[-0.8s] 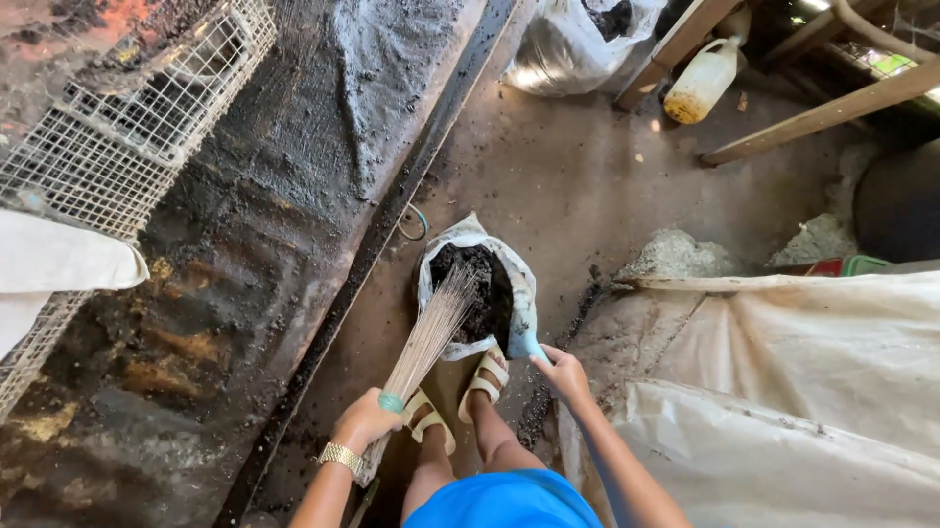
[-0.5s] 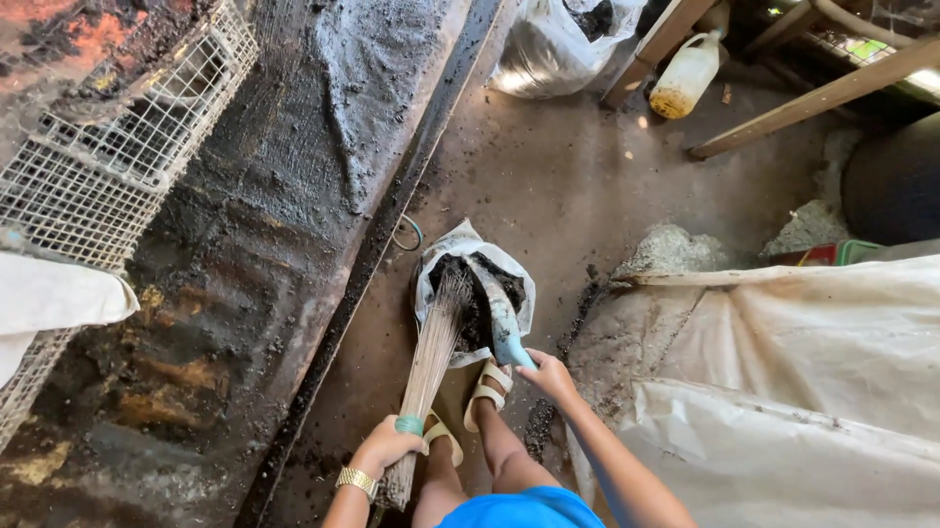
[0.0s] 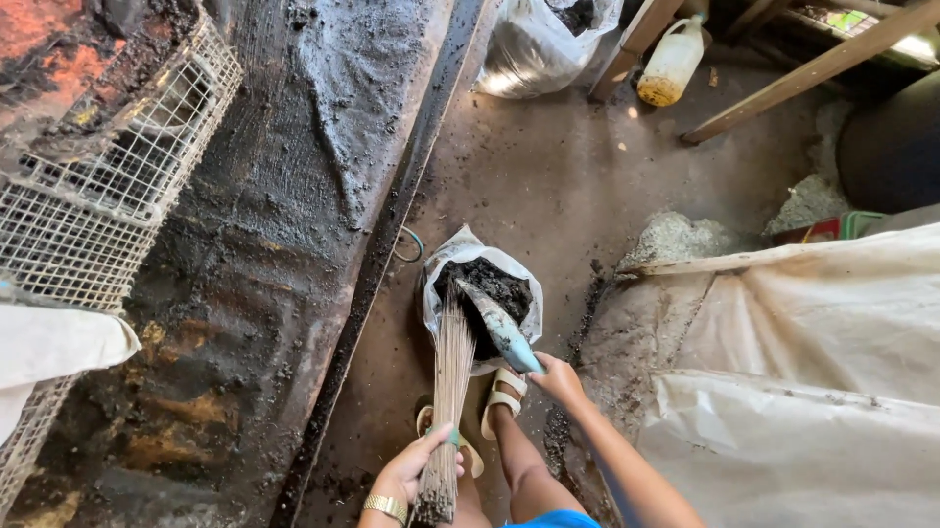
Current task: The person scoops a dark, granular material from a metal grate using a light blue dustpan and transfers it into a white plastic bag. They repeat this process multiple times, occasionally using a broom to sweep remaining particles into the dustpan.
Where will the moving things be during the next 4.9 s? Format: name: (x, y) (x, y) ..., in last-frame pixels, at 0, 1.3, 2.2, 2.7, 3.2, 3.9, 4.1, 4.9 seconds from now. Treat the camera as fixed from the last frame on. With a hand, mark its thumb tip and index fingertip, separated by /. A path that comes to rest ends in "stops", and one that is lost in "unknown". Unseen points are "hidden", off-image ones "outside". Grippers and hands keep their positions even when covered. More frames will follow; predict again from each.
stick broom with green band: (448, 399) (440, 402) (423, 401) (432, 414) (419, 398) (426, 407) (430, 413) (427, 423)
light blue dustpan: (499, 327) (491, 320) (507, 291) (540, 316) (539, 315) (518, 306) (502, 300) (509, 305)
left hand: (453, 425)/(459, 435) (429, 484)/(430, 448) (410, 477)/(398, 464) (425, 495)/(423, 484) (380, 479)/(378, 469) (406, 470)/(392, 454) (417, 472)/(395, 454) (399, 481)/(389, 458)
right hand: (530, 375)/(530, 353) (511, 347)/(523, 351) (537, 320)/(542, 323) (572, 367)/(571, 356) (576, 380)/(575, 362) (557, 368)/(555, 348) (526, 348)/(527, 333) (547, 352)/(545, 335)

